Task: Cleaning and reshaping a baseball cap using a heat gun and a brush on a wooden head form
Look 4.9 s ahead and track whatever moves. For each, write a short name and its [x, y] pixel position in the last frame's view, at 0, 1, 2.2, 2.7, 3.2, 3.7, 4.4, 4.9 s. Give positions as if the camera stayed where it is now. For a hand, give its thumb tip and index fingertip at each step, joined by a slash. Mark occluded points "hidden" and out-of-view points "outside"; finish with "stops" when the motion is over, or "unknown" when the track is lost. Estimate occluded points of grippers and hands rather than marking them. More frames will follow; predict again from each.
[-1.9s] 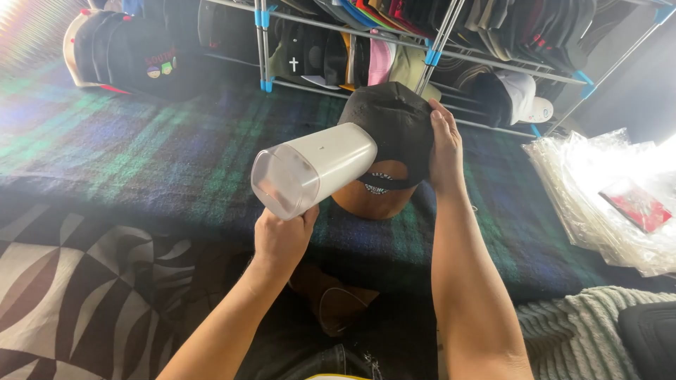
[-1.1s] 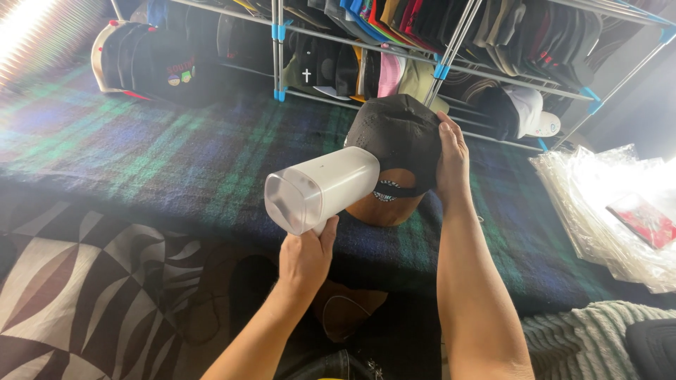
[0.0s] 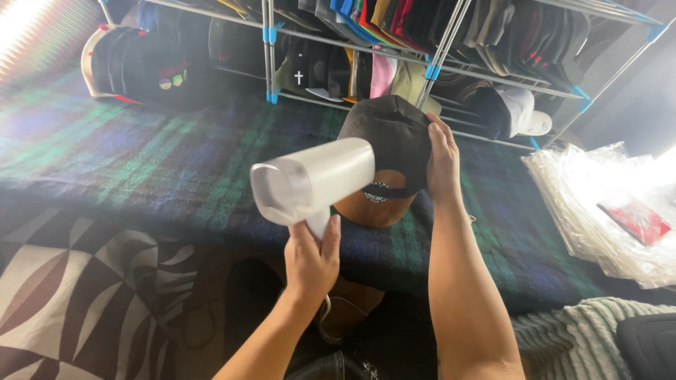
white handheld steamer (heat gun): [313, 183] [302, 182] [313, 189] [293, 116] [295, 119] [387, 126] [441, 102] [459, 144]
black baseball cap with white logo: [389, 138] [389, 142] [388, 142] [384, 143] [383, 144] [382, 148] [381, 154] [372, 142]
left hand: [340, 216]/[312, 213] [333, 208]/[300, 198] [335, 217]/[318, 227] [292, 135]/[287, 136] [294, 136]/[284, 134] [379, 187]/[362, 156] [378, 185]/[345, 141] [375, 190]/[332, 143]
right hand: [434, 124]/[429, 112] [433, 125]/[429, 114] [434, 126]/[430, 114] [431, 125]/[427, 114] [435, 126]/[431, 115] [368, 181]/[389, 145] [438, 133]/[449, 125] [445, 185]/[465, 181]

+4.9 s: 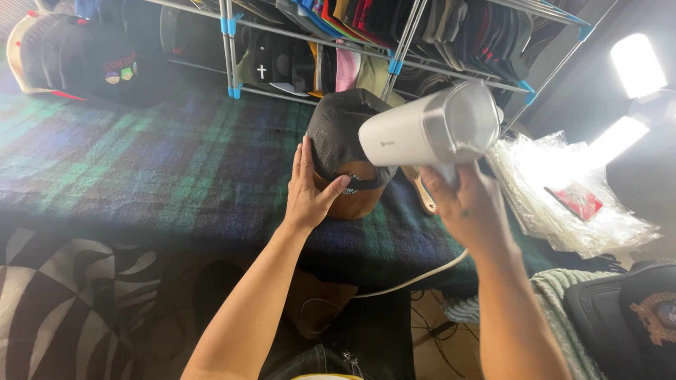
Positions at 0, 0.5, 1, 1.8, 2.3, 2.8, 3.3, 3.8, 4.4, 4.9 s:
white handheld steamer (heat gun): [428, 130] [418, 207] [430, 206] [439, 200] [432, 189] [435, 198] [448, 153] [441, 76] [435, 151] [452, 162]
right hand: [416, 169]/[434, 165] [401, 227]/[394, 239] [423, 222]/[417, 225] [441, 216]/[430, 221] [418, 211]/[415, 219] [432, 215]/[419, 220] [452, 159]/[446, 175] [450, 87]/[451, 99] [442, 156]/[435, 176] [460, 178]/[447, 185]

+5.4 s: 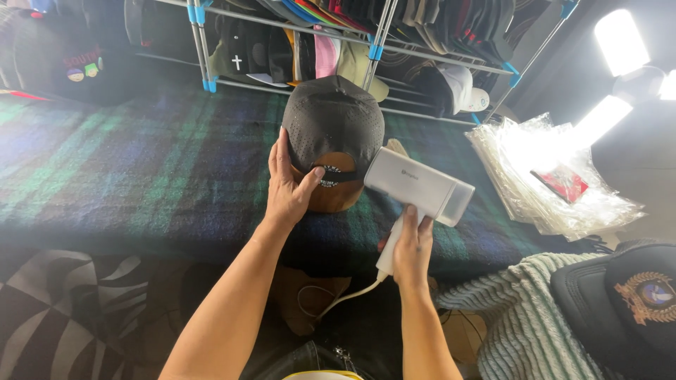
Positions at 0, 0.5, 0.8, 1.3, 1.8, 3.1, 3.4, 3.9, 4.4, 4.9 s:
white handheld steamer (heat gun): [418, 190] [430, 177] [418, 170] [398, 223] [409, 139] [403, 210] [424, 177] [435, 165] [414, 187] [418, 197]
right hand: [414, 202]/[405, 210] [420, 194]/[414, 204] [403, 190]/[409, 194] [388, 242]/[388, 245] [390, 167]/[407, 171] [389, 224]/[395, 227] [429, 192]/[414, 201] [438, 175]/[425, 187] [400, 205]/[411, 203] [417, 207]/[411, 218]

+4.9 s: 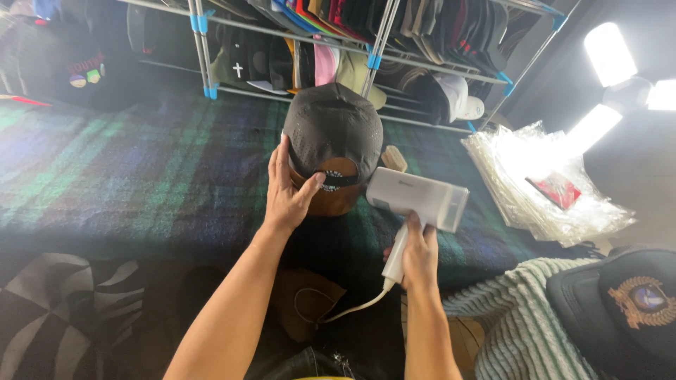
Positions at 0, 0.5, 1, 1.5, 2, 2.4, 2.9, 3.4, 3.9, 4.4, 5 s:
white handheld steamer (heat gun): [417, 202] [412, 202] [417, 79] [415, 126] [441, 143] [410, 199] [469, 166] [453, 174] [448, 170] stops
black baseball cap with white logo: [333, 130] [334, 130] [332, 130] [330, 129] [334, 129] [331, 129] [333, 129] [333, 131] [333, 132] [340, 119] [373, 50]
left hand: [327, 178]/[284, 136] [326, 176]/[284, 136] [326, 175]/[285, 135] [324, 176]/[282, 135] [324, 176]/[283, 135] [324, 175]/[281, 134] [321, 170]/[281, 133] [284, 141]/[269, 132] [278, 102]/[279, 113] [288, 97]/[296, 101] [334, 18]/outside
right hand: [416, 211]/[411, 223] [411, 216]/[407, 226] [425, 104]/[430, 116] [423, 130]/[419, 155] [445, 157]/[423, 171] [416, 214]/[404, 226] [480, 176]/[467, 191] [455, 178]/[464, 198] [396, 113]/[384, 128] [384, 106]/[383, 101] [482, 28]/[476, 39]

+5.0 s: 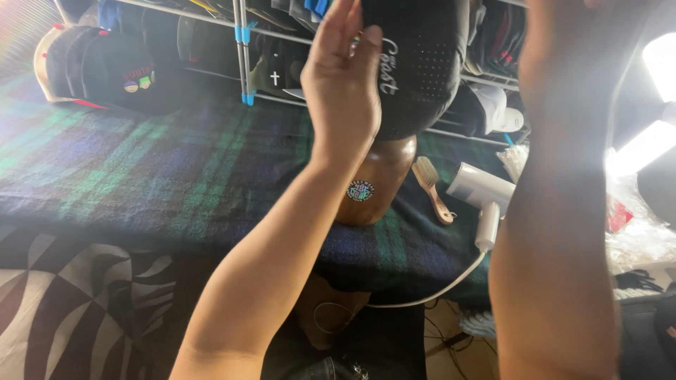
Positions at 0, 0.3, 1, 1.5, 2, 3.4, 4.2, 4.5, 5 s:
black baseball cap with white logo: [412, 65] [379, 54] [384, 94] [376, 94] [378, 93] [363, 147] [365, 167] [365, 165] [360, 164]
left hand: [375, 35]/outside [448, 77]/[444, 36] [334, 101]/[348, 88] [324, 110]/[338, 100] [324, 102]/[335, 95] [311, 186]/[325, 176] [320, 120]/[322, 124] [312, 129]/[317, 133] [301, 149]/[309, 149]
right hand: [530, 42]/[522, 53] outside/[535, 28] [425, 111]/[429, 106] [421, 115]/[425, 110] [425, 101]/[428, 95] [410, 208]/[398, 191] [409, 156]/[413, 141] [414, 162]/[415, 153] [399, 165]/[410, 152]

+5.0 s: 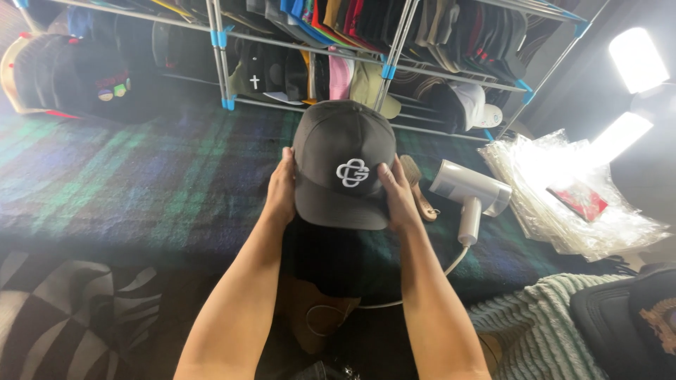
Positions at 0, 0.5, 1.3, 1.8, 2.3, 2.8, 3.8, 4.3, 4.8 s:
white handheld steamer (heat gun): [471, 192] [471, 192] [471, 192] [470, 190] [499, 129] [448, 89] [461, 120] [448, 151] [474, 175]
left hand: [284, 150]/[293, 151] [292, 149]/[297, 145] [297, 176]/[304, 189] [308, 196]/[309, 205] [297, 195]/[303, 205] stops
right hand: [383, 163]/[393, 149] [383, 160]/[389, 143] [399, 157]/[397, 151] [457, 204]/[477, 212] [484, 165]/[510, 157] [447, 105]/[457, 104] [443, 151]/[455, 140] [434, 185]/[453, 170] [447, 208]/[463, 201]

